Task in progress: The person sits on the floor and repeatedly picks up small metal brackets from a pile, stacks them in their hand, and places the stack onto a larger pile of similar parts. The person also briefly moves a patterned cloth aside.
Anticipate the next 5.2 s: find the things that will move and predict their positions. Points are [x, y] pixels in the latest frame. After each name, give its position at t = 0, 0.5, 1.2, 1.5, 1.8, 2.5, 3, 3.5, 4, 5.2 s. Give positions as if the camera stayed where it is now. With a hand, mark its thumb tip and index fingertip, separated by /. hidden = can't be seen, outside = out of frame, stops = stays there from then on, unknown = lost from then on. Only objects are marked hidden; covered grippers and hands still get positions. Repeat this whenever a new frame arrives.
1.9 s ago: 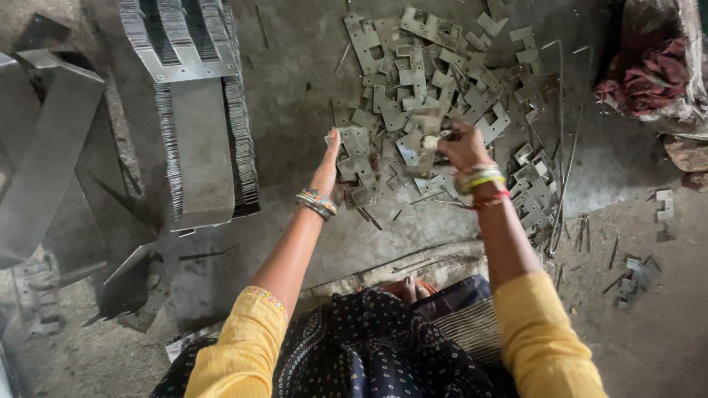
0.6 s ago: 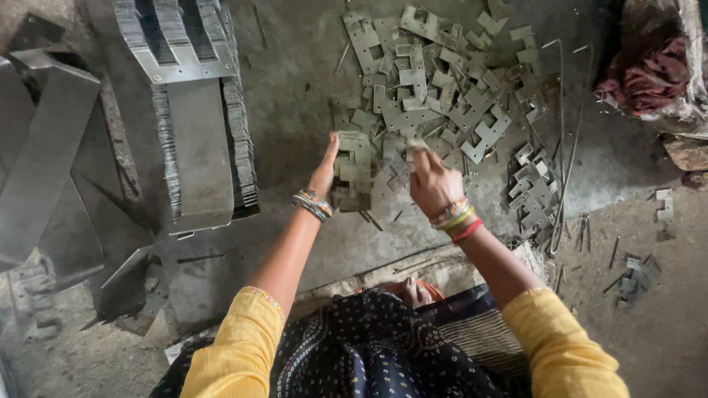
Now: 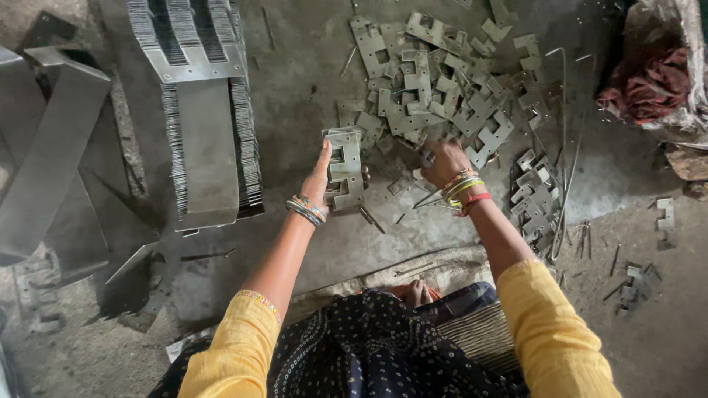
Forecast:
stack of notched metal brackets: [344, 169] [350, 172] [357, 176] [358, 180] [358, 180] [351, 182] [344, 166] [343, 171] [366, 164] [350, 157]
notched metal bracket: [490, 138] [490, 138] [490, 138] [490, 138] [490, 138] [490, 138] [490, 138] [478, 156] [465, 122] hidden
left hand: [323, 143]/[354, 153] [314, 143]/[342, 146] [328, 151]/[355, 158] [338, 152]/[372, 165] [348, 155]/[375, 165] [326, 152]/[351, 155] [325, 138]/[356, 148] [322, 145]/[336, 143] [349, 138]/[370, 142] [344, 148]/[354, 148]
right hand: [424, 171]/[424, 149] [388, 174]/[400, 144] [429, 167]/[436, 150] [454, 187]/[467, 168] [454, 189]/[467, 166] [393, 209]/[390, 196] [443, 193]/[450, 183] [494, 135]/[511, 140] [464, 131]/[465, 122] [554, 77]/[557, 66]

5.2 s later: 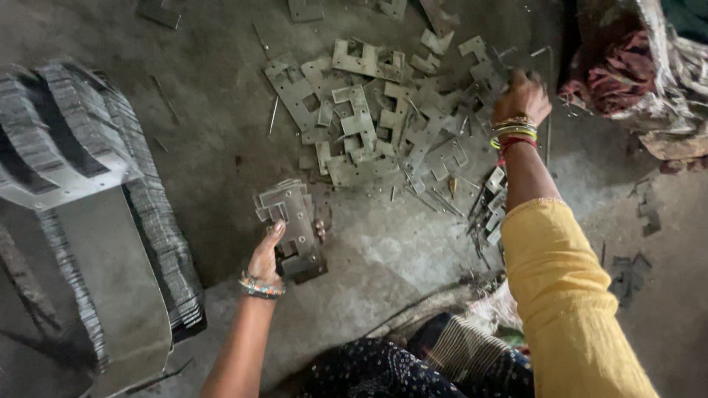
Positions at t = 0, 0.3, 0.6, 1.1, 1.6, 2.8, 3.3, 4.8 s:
stack of notched metal brackets: [292, 230] [284, 231] [286, 233] [275, 258] [309, 266] [258, 287] [297, 255] [308, 254]
left hand: [282, 223]/[296, 216] [269, 226]/[285, 218] [270, 225]/[290, 216] [265, 248]/[286, 236] [286, 250]/[288, 236] [230, 264]/[276, 256] [262, 246]/[284, 230] [285, 237]/[303, 228]
right hand: [512, 92]/[513, 79] [514, 84]/[517, 73] [461, 121]/[467, 94] [404, 184]/[410, 172] [342, 253]/[338, 238] [343, 239]/[330, 219] [348, 221]/[337, 190] [381, 259]/[361, 248]

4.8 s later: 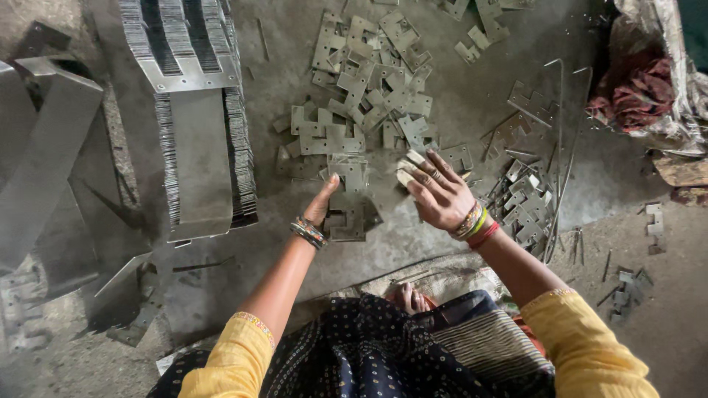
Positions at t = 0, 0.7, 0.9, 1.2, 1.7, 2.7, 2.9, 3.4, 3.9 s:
stack of notched metal brackets: [348, 199] [352, 199] [358, 197] [347, 198] [360, 201] [298, 198] [286, 194] [291, 197] [285, 197]
left hand: [333, 178]/[346, 179] [343, 178]/[364, 183] [338, 178]/[356, 182] [329, 175]/[341, 173] [337, 172]/[350, 169] [264, 178]/[300, 176] [252, 180]/[291, 175] [261, 179]/[293, 179] [256, 179]/[281, 174]
right hand: [423, 184]/[411, 168] [444, 173]/[441, 157] [426, 186]/[422, 164] [426, 169]/[422, 143] [468, 182]/[449, 166] [335, 154]/[319, 133] [348, 167]/[334, 142] [322, 138]/[307, 107] [360, 184]/[347, 156]

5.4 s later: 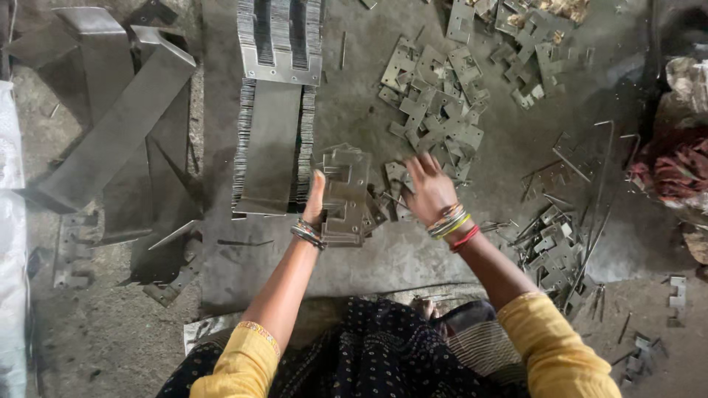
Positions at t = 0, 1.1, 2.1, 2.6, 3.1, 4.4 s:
stack of notched metal brackets: [345, 197] [343, 196] [303, 156] [270, 154] [261, 148] hidden
left hand: [315, 168]/[352, 171] [325, 172]/[353, 185] [278, 192]/[278, 148] [208, 119]/[228, 131] [163, 120]/[203, 104] [327, 153]/[326, 103]
right hand: [398, 192]/[399, 163] [409, 166]/[409, 153] [283, 182]/[318, 113] [276, 182]/[286, 119] [258, 187]/[274, 119] [601, 184]/[630, 151]

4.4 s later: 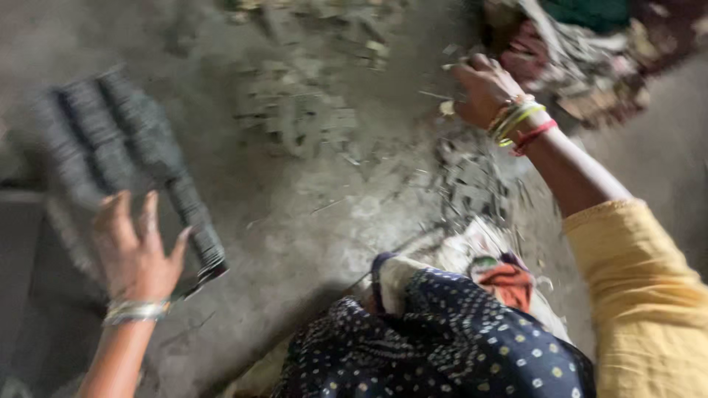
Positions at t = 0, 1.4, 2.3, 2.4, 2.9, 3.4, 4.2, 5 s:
stack of notched metal brackets: hidden [358, 179] [344, 181] [343, 185] [324, 210] [272, 241] [284, 241] [279, 230]
left hand: [189, 228]/[151, 190] [351, 157]/[358, 146] [339, 163]/[348, 160] [337, 163]/[349, 164] [330, 206]/[328, 194] [256, 220]/[271, 217] [272, 219]/[285, 218] [270, 221]/[276, 215]
right hand: [448, 111]/[451, 72] [453, 133]/[437, 117] [435, 122]/[435, 111] [422, 131]/[419, 126] [347, 142]/[339, 122] [305, 164]/[273, 140] [328, 156]/[335, 135] [304, 152]/[303, 130]

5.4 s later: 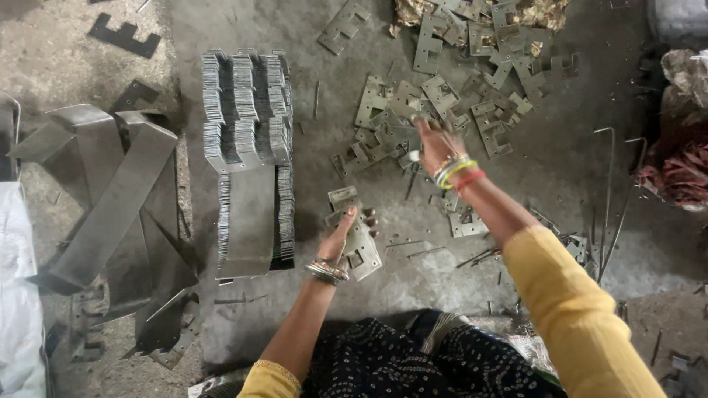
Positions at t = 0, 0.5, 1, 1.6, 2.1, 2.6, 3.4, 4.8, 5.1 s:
stack of notched metal brackets: [354, 233] [354, 218] [343, 227] [339, 223] [360, 232] [377, 212] [378, 230] [380, 226] [378, 235]
left hand: [351, 210]/[364, 213] [351, 209]/[349, 204] [312, 203]/[336, 201] [341, 225]/[348, 218] [359, 221]/[354, 214] [346, 192]/[369, 191] [363, 209]/[380, 212] [353, 207]/[379, 209] [360, 212]/[391, 223]
right hand: [420, 158]/[418, 126] [393, 178]/[384, 157] [383, 175]/[369, 157] [415, 193]/[411, 171] [447, 124]/[458, 104] [453, 170]/[433, 149] [458, 191]/[433, 169] [463, 209]/[434, 195] [469, 195]/[454, 187]

